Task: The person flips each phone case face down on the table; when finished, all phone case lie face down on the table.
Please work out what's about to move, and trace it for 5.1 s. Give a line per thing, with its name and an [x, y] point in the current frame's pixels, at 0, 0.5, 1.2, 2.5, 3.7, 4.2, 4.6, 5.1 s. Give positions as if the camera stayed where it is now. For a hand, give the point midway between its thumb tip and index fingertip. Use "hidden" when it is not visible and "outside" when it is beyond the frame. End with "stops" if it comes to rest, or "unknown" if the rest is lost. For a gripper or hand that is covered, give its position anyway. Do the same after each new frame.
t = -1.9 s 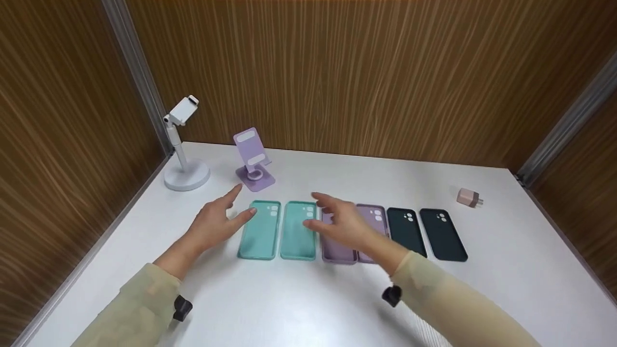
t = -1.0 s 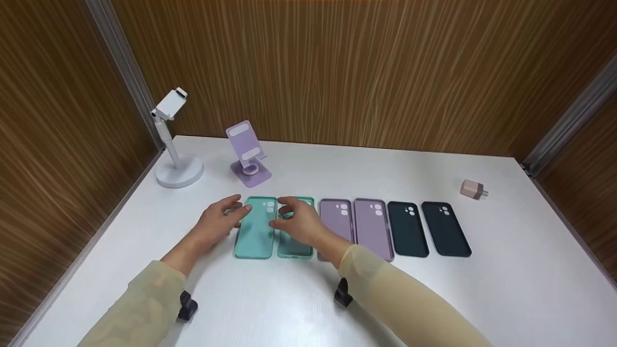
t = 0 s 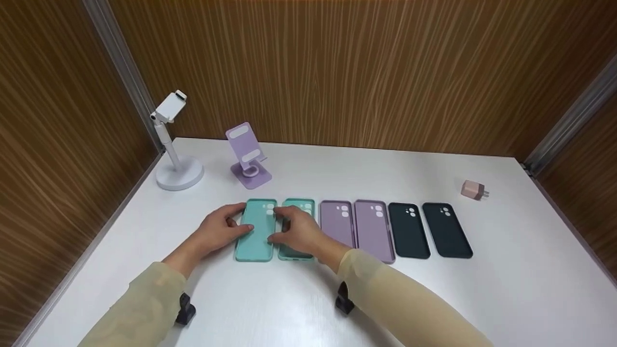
mint green phone case: [256, 229] [256, 230] [256, 228] [258, 226] [264, 227] [269, 227] stops
left hand: [254, 211] [251, 213] [251, 207] [258, 200] [274, 204] [277, 210] stops
right hand: [277, 220] [276, 223] [276, 224] [272, 225] [276, 200] stops

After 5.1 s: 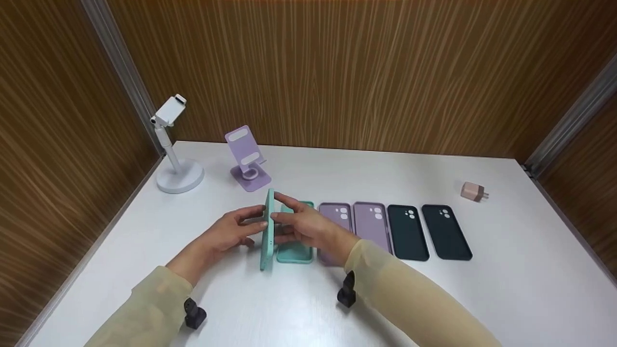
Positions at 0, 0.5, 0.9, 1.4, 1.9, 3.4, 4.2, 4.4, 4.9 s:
mint green phone case: [268, 229] [266, 228] [262, 225] [258, 223] [256, 224] [256, 227] stops
left hand: [273, 213] [272, 211] [263, 206] [258, 204] stops
right hand: [277, 202] [278, 200] [280, 201] [282, 199] [279, 203] [280, 207] [280, 210] [281, 208] [298, 204]

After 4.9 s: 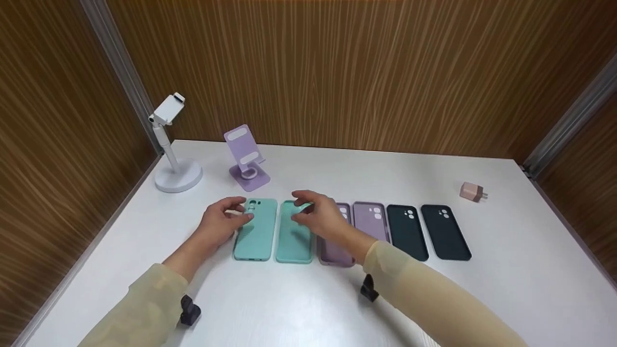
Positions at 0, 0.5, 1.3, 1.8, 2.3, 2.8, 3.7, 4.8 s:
left hand: [255, 205] [286, 209] [290, 218] [290, 220] [291, 219] [288, 219] [288, 213] [292, 209]
right hand: [298, 203] [315, 213] [313, 220] [313, 224] stops

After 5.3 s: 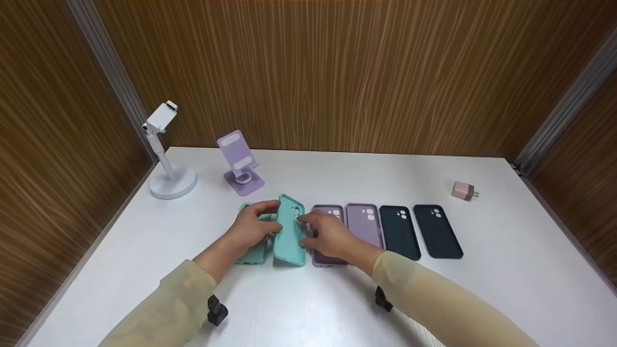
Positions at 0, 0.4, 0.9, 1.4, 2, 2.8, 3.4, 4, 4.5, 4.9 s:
mint green phone case: [289, 230] [290, 231] [291, 229] [294, 230] [300, 229] [303, 230] [300, 224] [292, 220] [289, 225] [290, 225]
left hand: [286, 211] [287, 211] [291, 208] [301, 209] [306, 214] [305, 215] [304, 212] [289, 206] [286, 209] [285, 210]
right hand: [304, 229] [304, 228] [305, 216] [303, 207] [308, 205] [310, 205] [312, 201] [314, 203] [312, 209] [311, 210]

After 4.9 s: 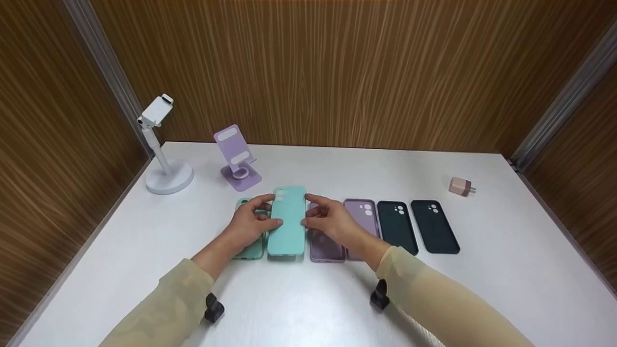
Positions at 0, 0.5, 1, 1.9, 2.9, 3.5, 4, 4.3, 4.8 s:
left hand: [283, 205] [283, 208] [283, 211] [283, 213] [282, 215] [283, 207] [308, 205] [316, 208] [317, 214]
right hand: [309, 205] [308, 208] [307, 211] [306, 214] [307, 211] [333, 201] [345, 208] [344, 213] [341, 220]

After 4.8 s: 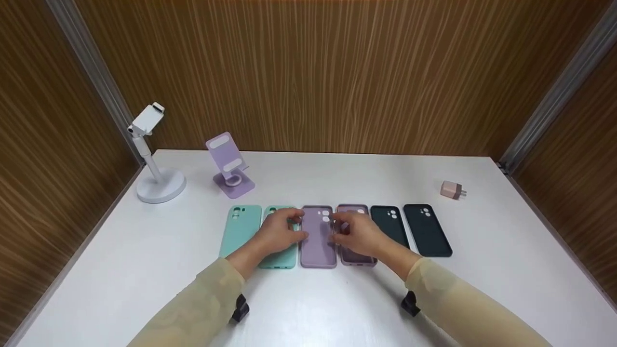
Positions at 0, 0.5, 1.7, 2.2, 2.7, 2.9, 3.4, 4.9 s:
left hand: [311, 221] [313, 227] [310, 227] [311, 227] [310, 221] [311, 220] [312, 217] [326, 215]

